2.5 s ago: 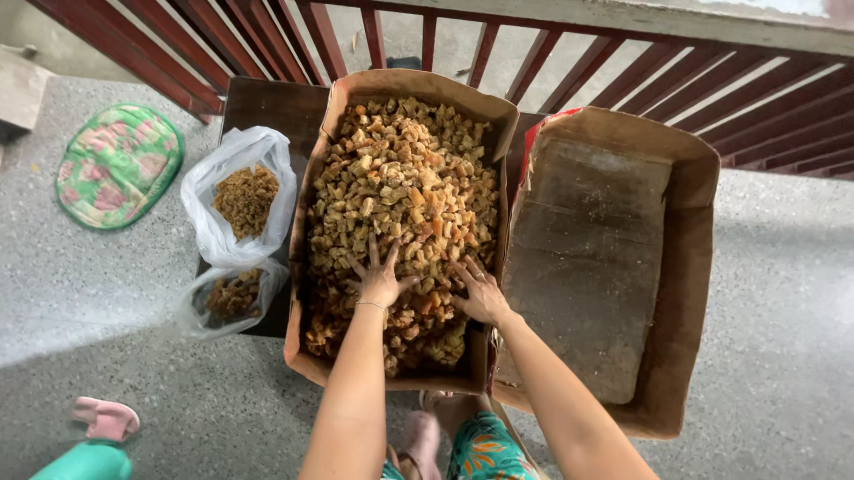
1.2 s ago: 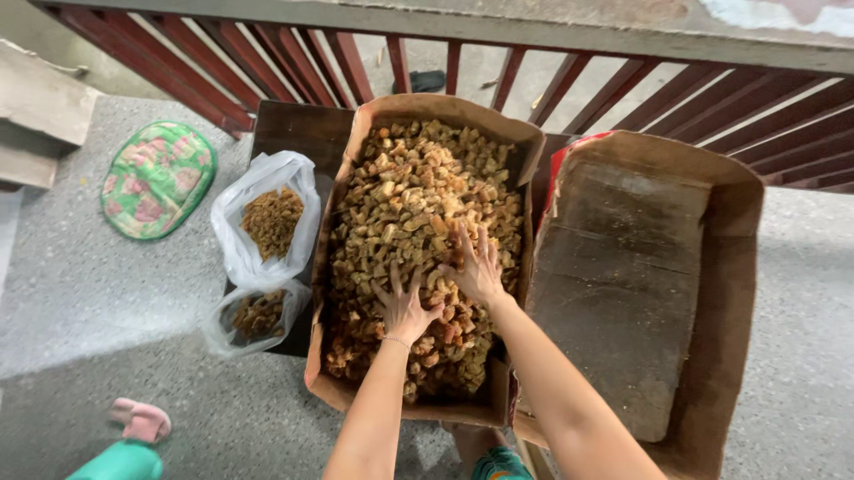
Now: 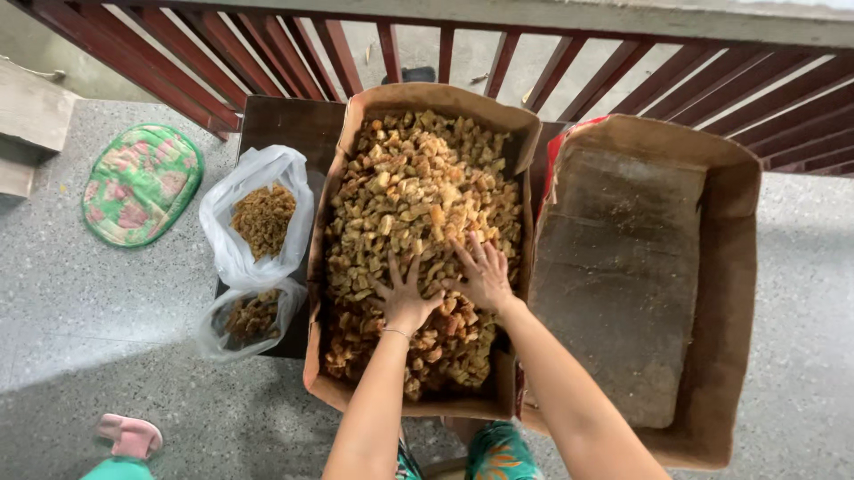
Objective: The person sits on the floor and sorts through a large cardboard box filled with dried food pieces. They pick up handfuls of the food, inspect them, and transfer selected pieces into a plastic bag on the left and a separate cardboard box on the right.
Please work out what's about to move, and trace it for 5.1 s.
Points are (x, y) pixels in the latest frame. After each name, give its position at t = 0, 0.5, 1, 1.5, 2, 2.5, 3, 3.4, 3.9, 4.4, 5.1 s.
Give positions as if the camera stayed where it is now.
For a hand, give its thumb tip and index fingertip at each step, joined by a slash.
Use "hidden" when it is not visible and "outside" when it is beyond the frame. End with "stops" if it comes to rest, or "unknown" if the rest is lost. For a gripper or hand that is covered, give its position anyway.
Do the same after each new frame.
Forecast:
left hand: (444, 298)/(415, 255) (445, 303)/(416, 262) (427, 275)/(412, 242) (419, 283)/(416, 248) (426, 323)/(419, 292) (421, 321)/(413, 285) (420, 321)/(410, 285) (419, 320)/(409, 286) (418, 320)/(408, 288) (428, 309)/(415, 284) (417, 318)/(424, 288)
right hand: (443, 286)/(455, 238) (447, 289)/(461, 247) (447, 295)/(465, 265) (450, 300)/(458, 277) (433, 332)/(455, 295) (429, 329)/(452, 295) (434, 321)/(454, 294) (434, 325)/(452, 303) (451, 333)/(469, 313) (462, 309)/(469, 292) (443, 317)/(453, 291)

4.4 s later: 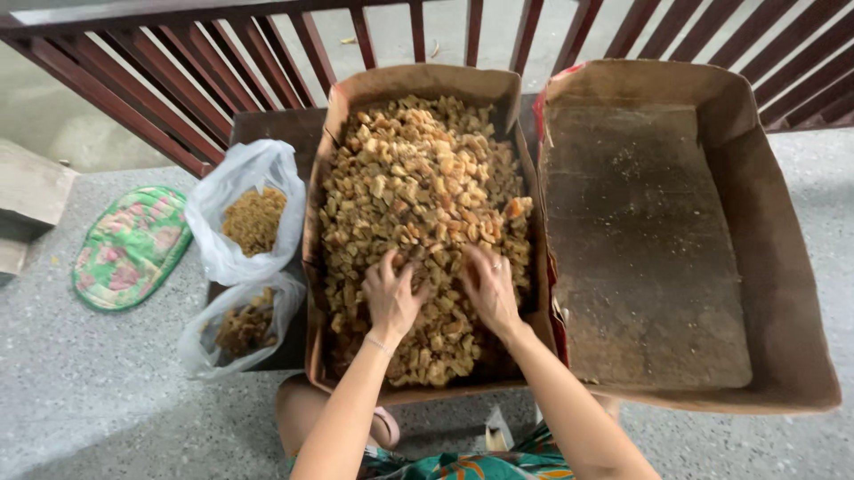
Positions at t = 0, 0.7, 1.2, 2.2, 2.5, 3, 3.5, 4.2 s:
small bunch of brown dried food pieces: hidden hidden hidden (426, 272) (431, 277) (438, 276) (446, 274) (444, 273)
left hand: (429, 289)/(412, 265) (418, 293)/(420, 255) (443, 231)/(451, 213) (428, 269)/(434, 271) (423, 283)/(429, 283) (431, 296)/(432, 283) (433, 281)/(438, 276) (435, 286)/(438, 279)
right hand: (465, 273)/(468, 246) (446, 284)/(451, 250) (480, 323)/(474, 292) (484, 308)/(490, 287) (457, 279)/(445, 271) (455, 269)/(443, 276) (464, 272)/(451, 274) (460, 278)/(452, 273)

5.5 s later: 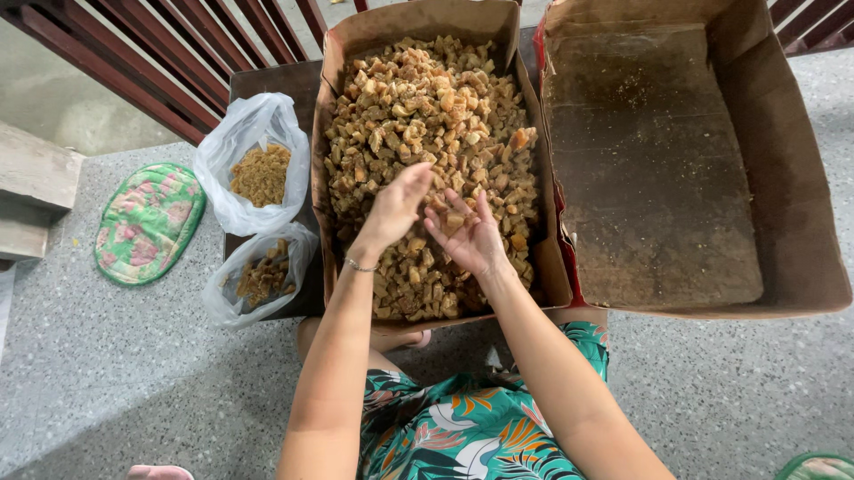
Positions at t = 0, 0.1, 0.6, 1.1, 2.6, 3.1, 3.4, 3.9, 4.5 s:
small bunch of brown dried food pieces: (455, 219) (459, 217) (611, 210) stops
handful of golden dried food pieces: hidden hidden hidden (436, 215) (476, 145) (492, 140) (502, 137) (424, 204) (426, 207)
left hand: (423, 177)/(430, 165) (415, 177)/(418, 168) (465, 236)/(461, 200) (431, 222)/(436, 205) (479, 140)/(484, 128) (526, 147)/(512, 115) (511, 147)/(500, 126) (423, 201)/(414, 185) (416, 207)/(418, 195)
right hand: (487, 191)/(449, 193) (492, 189)/(454, 193) (642, 169)/(649, 174) (464, 215)/(456, 205) (517, 238)/(521, 228) (511, 247)/(514, 234) (510, 246)/(514, 233) (467, 200)/(473, 184) (476, 194)/(462, 195)

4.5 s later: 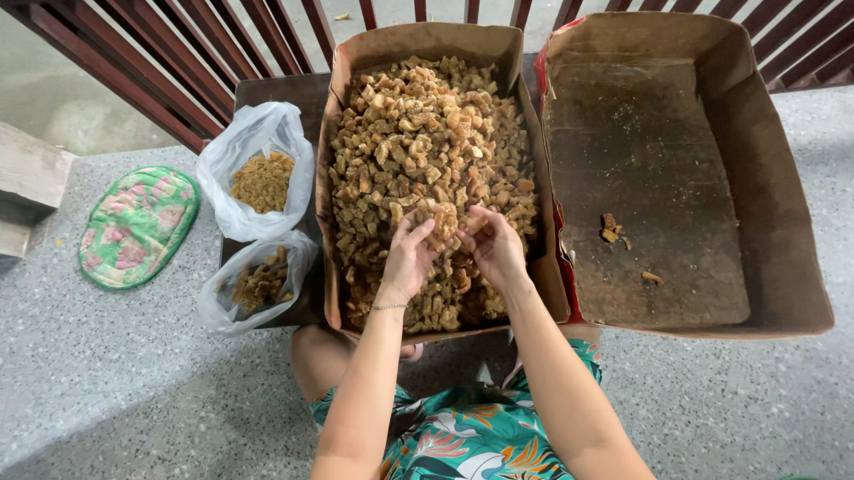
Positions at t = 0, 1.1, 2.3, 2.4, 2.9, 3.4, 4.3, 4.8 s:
handful of golden dried food pieces: (438, 223) (453, 229) (453, 240) (454, 240) (445, 233) (438, 234) (448, 244) (447, 227)
few golden dried food chunks: hidden hidden hidden (480, 246) (482, 241) (495, 238) (519, 231) (646, 275)
left hand: (430, 222)/(431, 211) (439, 228)/(442, 214) (451, 219)/(458, 226) (454, 221)/(460, 221) (438, 206)/(450, 204) (423, 203)/(433, 203) (442, 224)/(456, 213) (441, 219)/(445, 201)
right hand: (487, 211)/(473, 212) (491, 216)/(472, 211) (477, 227)/(463, 229) (478, 220)/(464, 221) (481, 219)/(469, 225) (456, 233)/(453, 227) (519, 213)/(518, 218) (514, 234)/(503, 237)

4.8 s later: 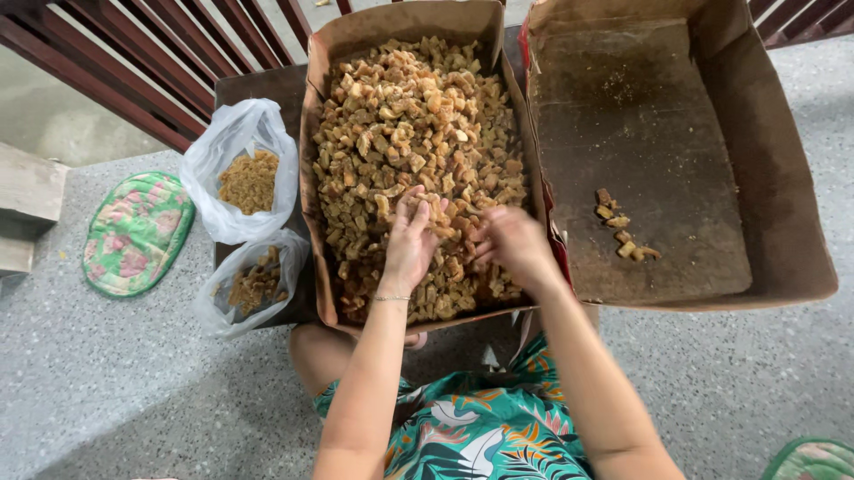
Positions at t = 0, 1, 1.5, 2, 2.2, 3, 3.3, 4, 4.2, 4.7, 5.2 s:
handful of golden dried food pieces: (430, 213) (431, 219) (431, 224) (435, 227) (433, 233) (435, 217) (435, 210) (438, 217) (440, 216) (438, 216) (447, 224)
left hand: (423, 206)/(425, 187) (414, 210)/(424, 205) (412, 208)/(426, 207) (427, 212)/(439, 216) (419, 206)/(432, 218) (426, 216)/(433, 199) (432, 214)/(433, 200) (420, 212)/(422, 203) (437, 209)/(438, 203) (420, 209)/(425, 205) (434, 229)/(439, 208)
right hand: (498, 216)/(488, 220) (440, 228)/(440, 213) (468, 225)/(453, 214) (450, 225)/(441, 219) (461, 222)/(448, 216) (638, 187)/(641, 180) (536, 186)/(535, 177) (459, 223)/(447, 213) (463, 215)/(447, 212) (463, 223)/(452, 205) (463, 222)/(448, 205)

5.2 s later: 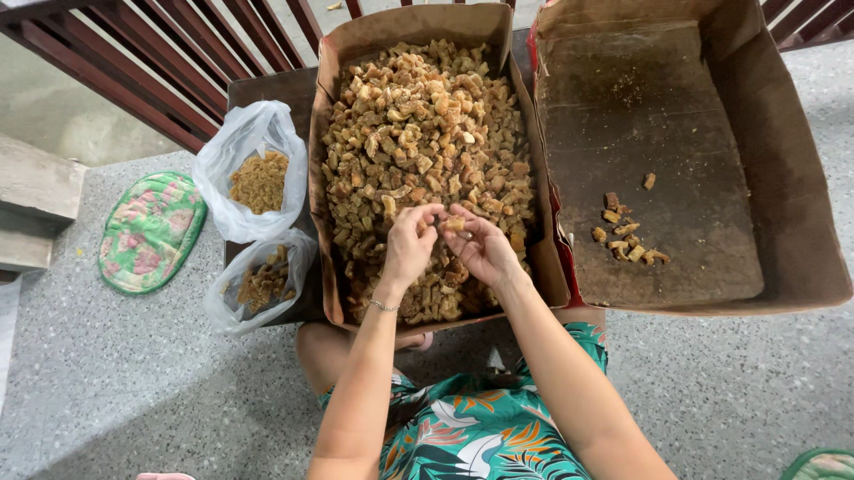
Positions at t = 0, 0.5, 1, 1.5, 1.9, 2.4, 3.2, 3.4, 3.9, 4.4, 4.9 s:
left hand: (438, 229)/(443, 208) (454, 233)/(449, 211) (446, 224)/(442, 213) (434, 209)/(442, 211) (421, 208)/(438, 195) (439, 227)/(429, 202) (433, 231)/(438, 226) (433, 225)/(441, 220) (448, 234)/(447, 221) (444, 264)/(447, 245) (433, 263)/(435, 244)
right hand: (468, 222)/(453, 205) (462, 213)/(448, 200) (457, 211)/(448, 223) (458, 219)/(442, 216) (481, 202)/(457, 206) (459, 220)/(444, 224) (443, 236)/(438, 227) (457, 229)/(446, 222) (601, 196)/(606, 183) (503, 238)/(497, 227) (485, 275)/(485, 250)

